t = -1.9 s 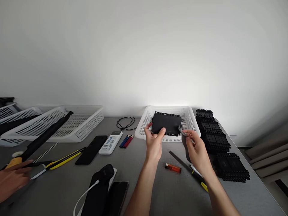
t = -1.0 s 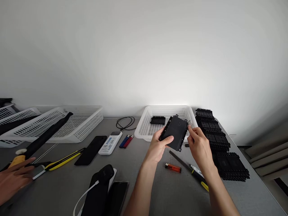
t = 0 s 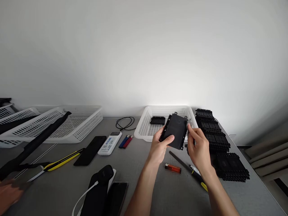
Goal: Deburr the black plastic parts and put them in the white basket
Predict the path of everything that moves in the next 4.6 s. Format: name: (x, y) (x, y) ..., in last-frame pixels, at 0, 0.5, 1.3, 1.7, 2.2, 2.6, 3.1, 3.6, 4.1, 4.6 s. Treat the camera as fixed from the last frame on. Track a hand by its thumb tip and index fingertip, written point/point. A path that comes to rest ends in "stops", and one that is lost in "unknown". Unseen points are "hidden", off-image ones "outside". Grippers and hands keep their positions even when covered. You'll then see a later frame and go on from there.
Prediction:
black plastic part: (175, 131) (174, 129) (176, 133) (170, 132) (161, 132) (165, 133) (167, 133) (174, 136) (185, 127) (187, 125)
grey cloth: (189, 125) (197, 140) (191, 125) (188, 138) (171, 189) (175, 193) stops
white marker pen: (196, 170) (196, 170) (196, 170) (196, 170) (196, 170) (195, 173) (197, 163) (190, 132) (207, 126) (209, 126)
left hand: (175, 135)/(171, 125) (175, 136)/(173, 134) (163, 128)/(170, 122) (155, 126)/(173, 124) (149, 124)/(156, 122) (155, 124)/(165, 123) (156, 124)/(165, 123) (162, 126)/(169, 124) (170, 130)/(167, 130) (180, 136)/(174, 147)
right hand: (189, 135)/(186, 123) (202, 133)/(196, 130) (191, 133)/(191, 124) (188, 135)/(187, 128) (177, 182)/(169, 173) (201, 169)/(199, 172) (198, 162)/(197, 163) (183, 137)/(184, 135) (193, 127)/(195, 129) (195, 127)/(196, 129)

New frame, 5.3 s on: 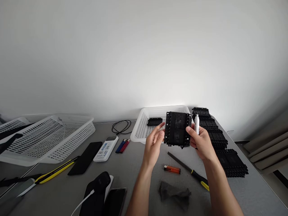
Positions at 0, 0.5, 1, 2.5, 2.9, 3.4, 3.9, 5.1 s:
black plastic part: (178, 129) (171, 127) (171, 128) (171, 128) (170, 128) (170, 129) (170, 130) (176, 134)
white marker pen: (197, 125) (203, 129) (191, 132) (185, 132) (188, 133) (187, 140) (186, 140) (191, 134)
left hand: (164, 131)/(164, 123) (164, 132)/(160, 125) (163, 132)/(160, 126) (164, 133)/(161, 126) (163, 133)/(160, 126) (165, 132)/(164, 126) (166, 133)/(166, 129) (168, 137)/(167, 129)
right hand: (187, 127)/(191, 131) (207, 126)/(202, 121) (182, 132)/(179, 136) (175, 134)/(175, 141) (179, 133)/(176, 139) (177, 137)/(177, 136) (177, 137)/(176, 137) (185, 132)/(183, 124)

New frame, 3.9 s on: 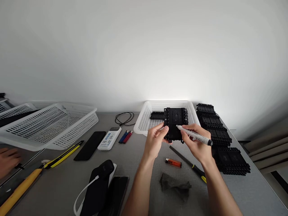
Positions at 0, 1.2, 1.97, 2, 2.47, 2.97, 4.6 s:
black plastic part: (176, 124) (182, 128) (171, 123) (171, 122) (175, 124) (196, 159) (172, 115)
white marker pen: (195, 135) (199, 129) (213, 133) (210, 137) (195, 157) (201, 165) (201, 165)
left hand: (171, 127)/(171, 123) (173, 130)/(172, 124) (164, 124)/(162, 119) (164, 124)/(162, 119) (165, 126)/(164, 119) (194, 147)/(196, 148) (169, 103)/(167, 101)
right hand: (183, 131)/(182, 131) (191, 127)/(190, 119) (202, 144)/(204, 133) (203, 146)/(201, 135) (200, 165)/(193, 154) (208, 147)/(202, 146) (176, 104)/(178, 104)

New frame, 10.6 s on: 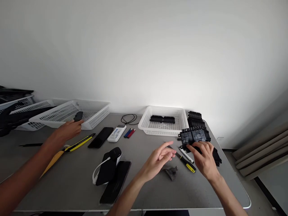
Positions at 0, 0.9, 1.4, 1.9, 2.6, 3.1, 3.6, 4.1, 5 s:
black plastic part: (194, 137) (174, 122) (171, 121) (172, 121) (171, 122) (168, 119) (167, 119) (170, 120) (174, 121)
orange lighter: (165, 153) (165, 153) (165, 153) (165, 153) (165, 153) (164, 152) (161, 153) (187, 122) (188, 121)
left hand: (171, 152)/(174, 142) (165, 124)/(164, 121) (162, 122)/(161, 120) (161, 122)/(161, 119) (161, 124)/(161, 119) (159, 122)/(158, 118) (159, 120)/(157, 117) (160, 121)/(160, 118) (164, 121)/(163, 122)
right hand: (197, 152)/(186, 146) (188, 124)/(186, 120) (182, 124)/(181, 126) (183, 125)/(182, 127) (181, 125)/(180, 125) (167, 153)/(165, 150) (163, 154)/(161, 156) (183, 121)/(181, 124) (183, 120)/(185, 125)

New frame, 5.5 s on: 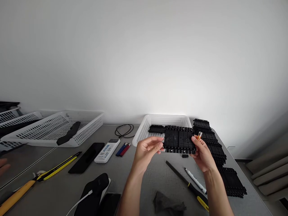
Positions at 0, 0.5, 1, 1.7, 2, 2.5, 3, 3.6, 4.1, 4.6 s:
black plastic part: (180, 140) (177, 140) (180, 140) (185, 144) (185, 143) (178, 141) (177, 141) (183, 143) (173, 130) (181, 142)
orange lighter: (199, 137) (196, 136) (176, 155) (174, 156) (176, 153) (184, 147) (187, 146) (175, 154) (197, 140) (198, 139)
left hand: (164, 143)/(163, 140) (167, 144)/(170, 140) (170, 145)/(174, 144) (169, 149)/(175, 153) (170, 148)/(174, 153) (166, 146)/(170, 146) (165, 145)/(168, 146) (168, 148)/(170, 155) (165, 140)/(165, 134) (170, 147)/(170, 137)
right hand: (192, 137)/(193, 142) (190, 138)/(191, 143) (181, 148)/(178, 163) (177, 150)/(176, 160) (179, 149)/(179, 158) (187, 144)/(187, 153) (191, 142)/(190, 150) (177, 150)/(177, 159) (187, 139)/(192, 138) (191, 136)/(191, 139)

